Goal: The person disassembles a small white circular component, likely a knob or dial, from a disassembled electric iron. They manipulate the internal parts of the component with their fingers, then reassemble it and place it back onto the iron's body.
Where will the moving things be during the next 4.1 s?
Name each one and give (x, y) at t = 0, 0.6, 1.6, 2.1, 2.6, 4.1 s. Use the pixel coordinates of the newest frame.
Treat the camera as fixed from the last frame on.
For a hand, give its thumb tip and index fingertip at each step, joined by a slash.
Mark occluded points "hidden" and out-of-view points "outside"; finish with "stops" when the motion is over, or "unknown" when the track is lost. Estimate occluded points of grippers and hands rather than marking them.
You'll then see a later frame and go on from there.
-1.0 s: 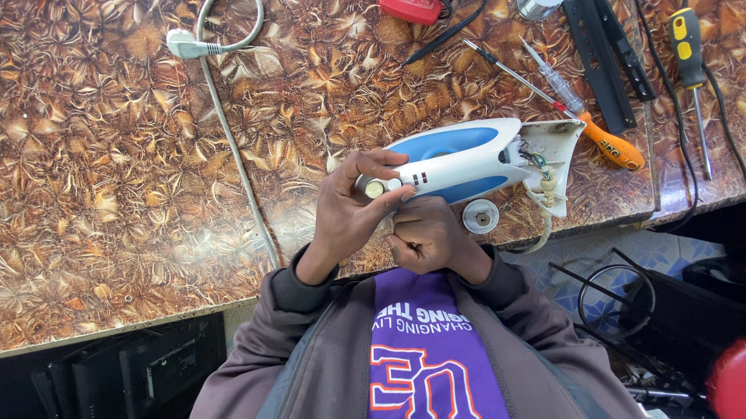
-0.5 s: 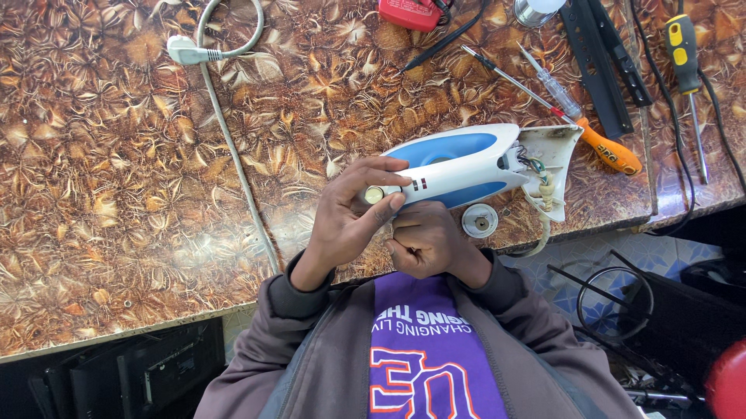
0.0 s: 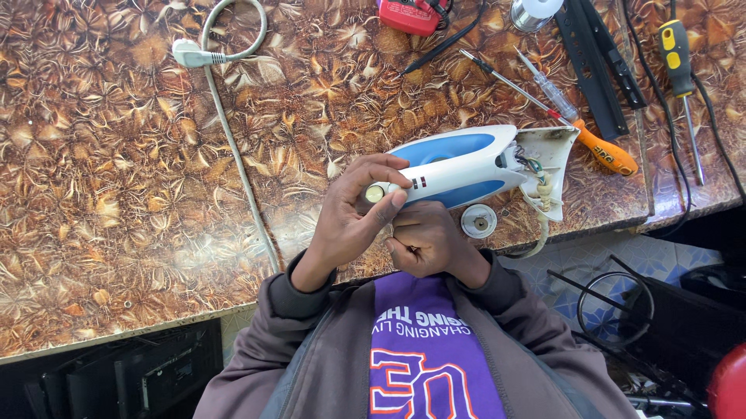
left hand: (403, 195)/(409, 185) (408, 186)/(405, 180) (404, 186)/(399, 181) (403, 184)/(400, 181) (405, 184)/(401, 179) (357, 226)/(345, 182)
right hand: (384, 238)/(419, 250) (383, 234)/(417, 250) (382, 235)/(416, 250) (384, 238)/(418, 250) (387, 237)/(424, 250) (454, 241)/(474, 259)

